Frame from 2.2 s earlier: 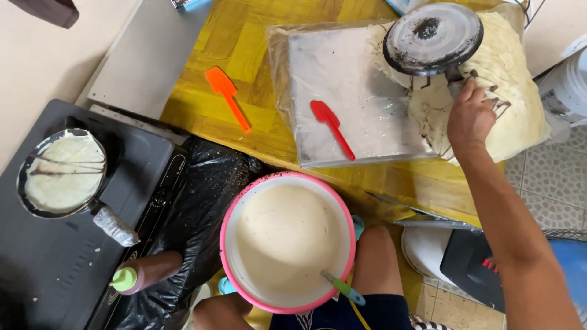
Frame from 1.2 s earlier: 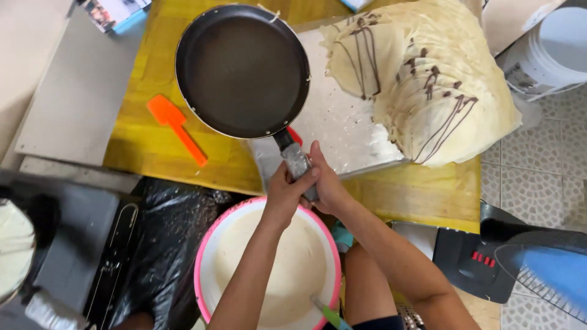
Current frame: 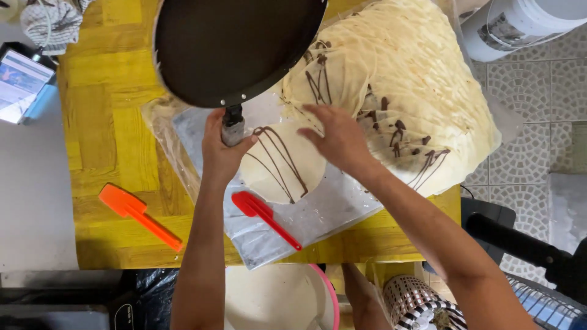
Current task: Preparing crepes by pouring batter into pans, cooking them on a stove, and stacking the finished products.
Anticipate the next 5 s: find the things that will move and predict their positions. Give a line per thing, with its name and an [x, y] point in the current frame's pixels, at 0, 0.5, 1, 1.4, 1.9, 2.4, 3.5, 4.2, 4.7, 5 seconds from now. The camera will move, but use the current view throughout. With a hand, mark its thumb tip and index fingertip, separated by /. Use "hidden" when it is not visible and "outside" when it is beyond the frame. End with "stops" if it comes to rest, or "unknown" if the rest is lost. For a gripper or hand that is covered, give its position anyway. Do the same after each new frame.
black frying pan with wrapped handle: [237, 44] [306, 43] [330, 53] [197, 65] [251, 58] [296, 10] outside outside outside outside
crepe with chocolate lines: [282, 165] [282, 165] [282, 165] [286, 162] [281, 168] [331, 105] stops
left hand: [257, 139]/[237, 116] [355, 131]/[338, 120] [372, 123]/[356, 118] [276, 141]/[265, 133] [266, 154]/[251, 133] [312, 85]/[294, 62] outside outside outside outside
right hand: [307, 129]/[308, 110] [360, 97]/[372, 99] [384, 99]/[382, 94] [296, 129]/[290, 121] [290, 151]/[287, 143] [351, 80]/[358, 45] outside outside outside outside

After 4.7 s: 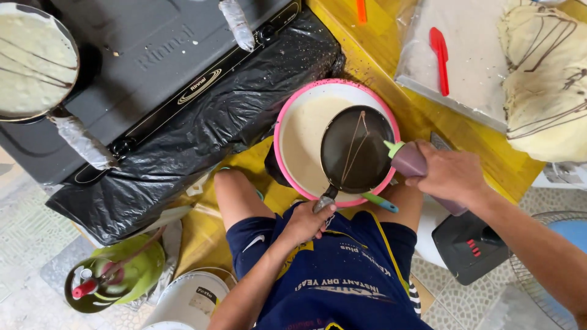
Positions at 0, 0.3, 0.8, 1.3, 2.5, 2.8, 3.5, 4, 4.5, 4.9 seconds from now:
black frying pan with wrapped handle: [358, 149] [316, 117] [137, 96] [320, 92] [473, 285] [465, 288] [342, 132] [317, 134] [315, 136] [330, 130]
chocolate squeeze bottle with green cap: [424, 174] [398, 139] [240, 83] [230, 89] stops
red spatula: [440, 59] [440, 59] [440, 59] [433, 64] [433, 326] outside [436, 93] [437, 72] stops
ladle with green handle: [376, 200] [376, 200] [376, 200] [376, 200] [376, 200] [376, 200] [376, 200] [362, 193] [406, 179] [386, 165]
left hand: [334, 206]/[323, 211] [301, 193]/[298, 203] [207, 191]/[215, 198] [305, 170]/[304, 183] [427, 288]/[404, 289] [421, 285]/[398, 283] [318, 205]/[309, 211] [296, 196]/[287, 203] [282, 192]/[265, 194] [301, 173]/[295, 184]
right hand: [404, 192]/[410, 157] [378, 146]/[399, 109] [230, 106]/[246, 70] [434, 94]/[442, 75] outside/[423, 328] outside [438, 116]/[445, 100] [374, 203]/[373, 200] [444, 198]/[445, 193] [428, 200]/[429, 183]

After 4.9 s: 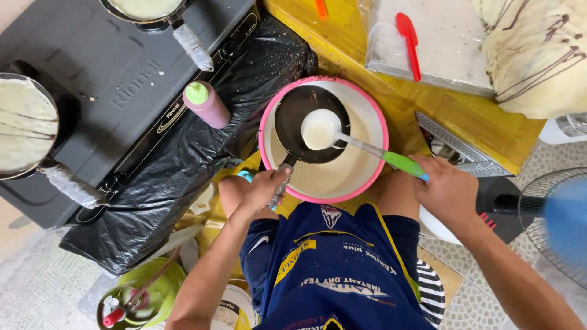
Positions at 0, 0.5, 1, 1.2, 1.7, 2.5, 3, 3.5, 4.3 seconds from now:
black frying pan with wrapped handle: [310, 124] [291, 112] [328, 95] [342, 126] [359, 124] [345, 139] [315, 135] [300, 112] outside
black frying pan with wrapped handle: [145, 6] [145, 6] [145, 6] [145, 6] [145, 6] [145, 6] [145, 6] [145, 6] outside
ladle with green handle: [367, 148] [357, 110] [362, 133] [379, 129] [406, 130] [369, 175] [357, 188] [362, 189] [362, 189]
crepe with chocolate lines: [145, 6] [145, 6] [145, 6] [145, 6] [145, 6] [145, 6] [145, 6] [145, 6] outside
left hand: [289, 170]/[287, 182] [279, 168]/[289, 181] [314, 147]/[322, 163] [322, 158]/[319, 175] [324, 187]/[320, 195] [273, 184]/[269, 182] [277, 178]/[274, 183] [301, 178]/[297, 190] [195, 20]/[206, 33]
right hand: [417, 175]/[415, 157] [412, 150]/[404, 128] [413, 171]/[408, 152] [415, 169]/[417, 151] [438, 180]/[444, 157] [400, 198]/[399, 189] [376, 200]/[369, 185] [242, 67]/[246, 54] [429, 53]/[398, 50]

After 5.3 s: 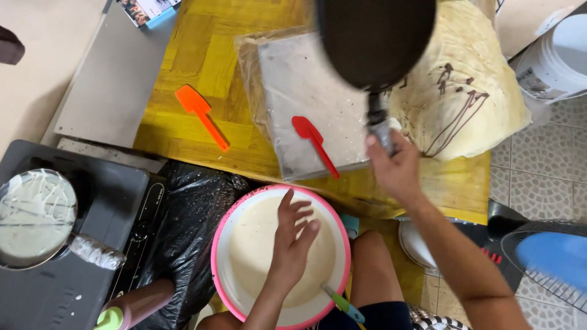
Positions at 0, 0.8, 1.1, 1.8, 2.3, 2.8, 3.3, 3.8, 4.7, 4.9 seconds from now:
black frying pan with wrapped handle: [376, 35] outside outside outside [314, 4] [54, 292] outside [267, 289] outside outside
chocolate squeeze bottle with green cap: [136, 305] hidden hidden hidden hidden hidden [137, 282] [315, 315] [159, 311] [131, 315]
crepe with chocolate lines: hidden [390, 51] [390, 60] [425, 64] [398, 57] stops
left hand: [310, 223]/[289, 192] [376, 49]/[360, 42] [390, 37]/[379, 26] [422, 27]/outside [359, 93]/[342, 94] outside outside outside outside outside
right hand: [374, 135]/[373, 142] [397, 13]/[407, 15] [393, 20]/[397, 20] [435, 13]/[437, 13] [434, 66]/[440, 50] [300, 225]/[291, 208] [136, 298]/[152, 256] outside/[305, 281] [162, 324]/[162, 281] [139, 329]/[137, 286]

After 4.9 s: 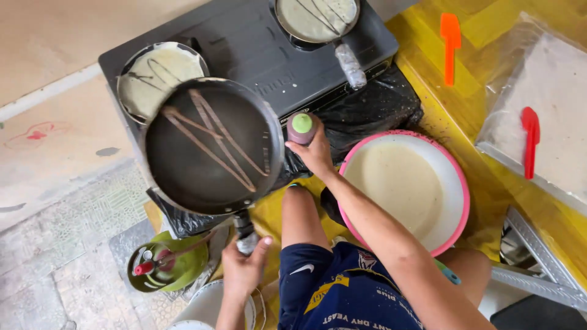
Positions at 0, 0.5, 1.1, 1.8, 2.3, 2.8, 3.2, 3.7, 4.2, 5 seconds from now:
black frying pan with wrapped handle: [212, 147] [381, 183] [409, 176] [406, 160] [460, 174] [487, 194] [469, 193] [424, 202] [398, 178] [184, 61]
black frying pan with wrapped handle: [158, 79] [158, 79] [158, 79] [158, 79] [158, 79] [158, 79] [158, 79] [158, 79] [158, 79] [253, 8]
ladle with green handle: [446, 271] [420, 239] [485, 230] [476, 169] [468, 189] [504, 197] [491, 200] [426, 247] [419, 250] [430, 257]
crepe with chocolate lines: [156, 78] [156, 78] [156, 78] [156, 78] [156, 78] [156, 78] [156, 78] [156, 78] [156, 78] [256, 6]
left hand: [270, 238]/[261, 250] [349, 241]/[329, 241] [357, 209]/[339, 217] [362, 208]/[362, 224] [410, 202]/[399, 219] [406, 241]/[392, 246] [398, 235]/[383, 240] [344, 215]/[346, 220] [368, 225]/[352, 224] [238, 124]/[250, 139]
right hand: [291, 145]/[315, 116] [441, 250]/[441, 253] [527, 265]/[521, 246] [514, 222]/[513, 203] [507, 242]/[511, 225] [522, 254]/[538, 236] [512, 253]/[522, 239] [447, 267]/[446, 271] [408, 260]/[430, 246] [344, 112]/[310, 109]

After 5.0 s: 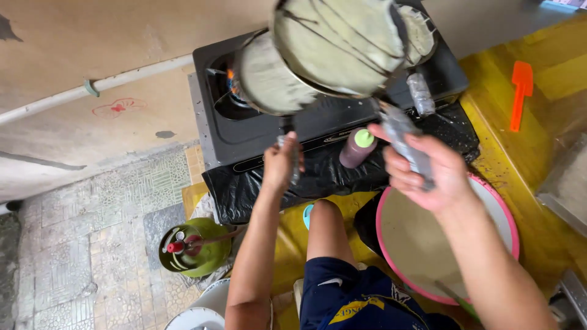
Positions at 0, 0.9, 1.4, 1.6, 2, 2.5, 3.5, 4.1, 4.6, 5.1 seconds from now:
black frying pan with wrapped handle: [273, 75] hidden hidden [312, 108] hidden hidden hidden hidden hidden hidden
black frying pan with wrapped handle: [339, 41] outside outside outside outside outside outside outside outside outside
crepe with chocolate lines: [339, 39] outside outside outside outside outside outside outside outside outside
right hand: [406, 141]/[373, 132] outside outside outside [583, 222]/[564, 230] outside outside outside outside outside

